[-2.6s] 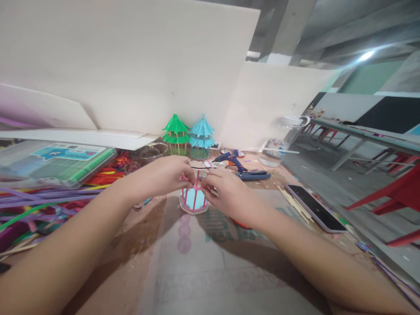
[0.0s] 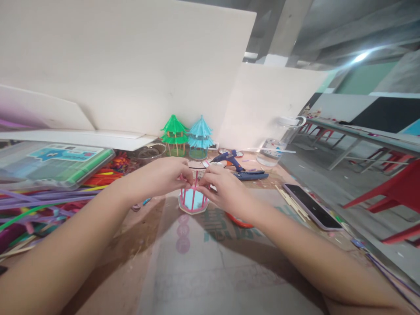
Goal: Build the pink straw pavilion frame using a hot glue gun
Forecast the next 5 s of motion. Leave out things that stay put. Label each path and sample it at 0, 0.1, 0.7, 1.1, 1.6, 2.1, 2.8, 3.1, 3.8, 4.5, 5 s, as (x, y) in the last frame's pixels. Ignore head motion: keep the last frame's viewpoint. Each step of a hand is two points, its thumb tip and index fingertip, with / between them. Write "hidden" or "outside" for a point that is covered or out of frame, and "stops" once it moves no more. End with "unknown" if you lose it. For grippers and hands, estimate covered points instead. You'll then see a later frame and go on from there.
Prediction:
left hand: (190, 183)/(190, 188) (190, 183)/(190, 188) (190, 181)/(191, 187) (206, 184)/(205, 185) (205, 184)/(201, 187) (204, 186)/(201, 187) (194, 191)/(194, 186) (196, 189)/(197, 190) (207, 185)/(202, 186) (194, 184)/(195, 187) (193, 184)/(195, 188)
right hand: (195, 187)/(197, 190) (196, 185)/(197, 186) (202, 191)/(202, 193) (204, 191)/(204, 193) (205, 191)/(204, 193) (205, 192)/(203, 192) (204, 191)/(205, 194) (205, 191)/(204, 194) (205, 191)/(204, 193) (201, 187)/(201, 191) (203, 189)/(204, 193)

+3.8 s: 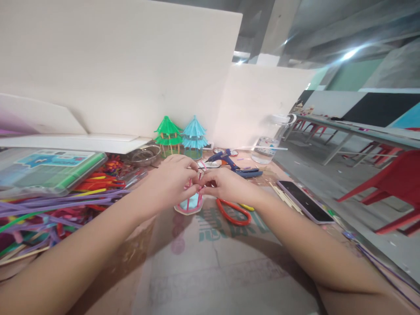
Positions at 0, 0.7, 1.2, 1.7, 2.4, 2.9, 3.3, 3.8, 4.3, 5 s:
left hand: (200, 185)/(196, 187) (187, 185)/(189, 188) (186, 186)/(189, 189) (187, 186)/(188, 190) (184, 180)/(187, 186) (181, 181)/(183, 183) (184, 185)/(184, 187) (184, 180)/(187, 185) (193, 185)/(194, 186) (195, 185)/(192, 188)
right hand: (198, 192)/(198, 194) (195, 188)/(194, 192) (196, 189)/(197, 194) (196, 190)/(194, 193) (193, 192)/(189, 194) (192, 191)/(192, 190) (190, 189)/(189, 194) (193, 193)/(189, 191) (195, 193)/(197, 196) (195, 193)/(195, 196)

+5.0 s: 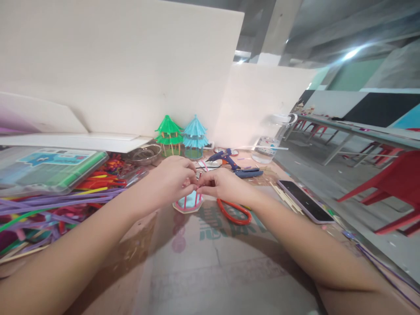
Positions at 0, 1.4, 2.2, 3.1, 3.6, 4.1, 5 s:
dark blue hot glue gun: (222, 155) (227, 147) (223, 169) (221, 172) hidden hidden (217, 157)
left hand: (196, 184)/(193, 187) (191, 184)/(191, 188) (188, 182)/(189, 185) (188, 182)/(189, 185) (188, 182)/(188, 184) (189, 182)/(188, 185) (185, 181)/(186, 186)
right hand: (196, 192)/(196, 195) (224, 156)/(225, 158) (228, 175)/(232, 192) (220, 180)/(226, 187) unknown

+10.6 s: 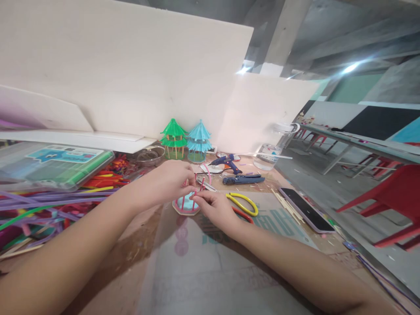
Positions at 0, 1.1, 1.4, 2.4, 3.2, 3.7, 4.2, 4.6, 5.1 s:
pink straw pavilion frame with light blue base: (187, 200) (188, 200) (187, 201) (188, 194) (190, 194) (190, 192) (189, 194) stops
left hand: (191, 186)/(189, 190) (192, 187)/(190, 190) (193, 188)/(190, 191) (181, 202)/(176, 203) (187, 196)/(181, 200) (183, 183)/(188, 176) (191, 196)/(196, 186) stops
right hand: (192, 198)/(188, 203) (192, 197)/(188, 204) (191, 198)/(187, 204) (194, 196)/(190, 198) (198, 191)/(194, 193) (196, 194)/(190, 193) (192, 196)/(189, 198) stops

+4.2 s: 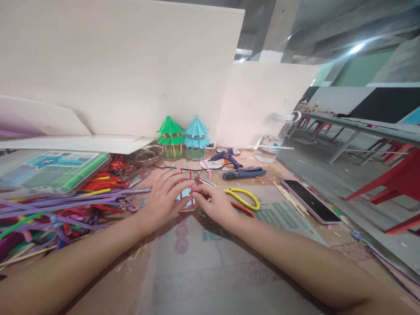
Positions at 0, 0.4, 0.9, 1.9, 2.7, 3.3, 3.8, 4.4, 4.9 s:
left hand: (188, 194)/(193, 183) (187, 193)/(191, 184) (186, 192)/(192, 185) (185, 192)/(192, 186) (186, 195)/(182, 168) (184, 199)/(181, 167) (182, 196)/(185, 174) (187, 201)/(182, 170) (182, 197)/(180, 171)
right hand: (190, 194)/(187, 196) (191, 194)/(187, 196) (191, 194)/(187, 197) (192, 193)/(187, 197) (195, 188)/(193, 191) (203, 183)/(205, 177) (200, 189)/(196, 178) (200, 184)/(204, 181) (215, 177)/(212, 177)

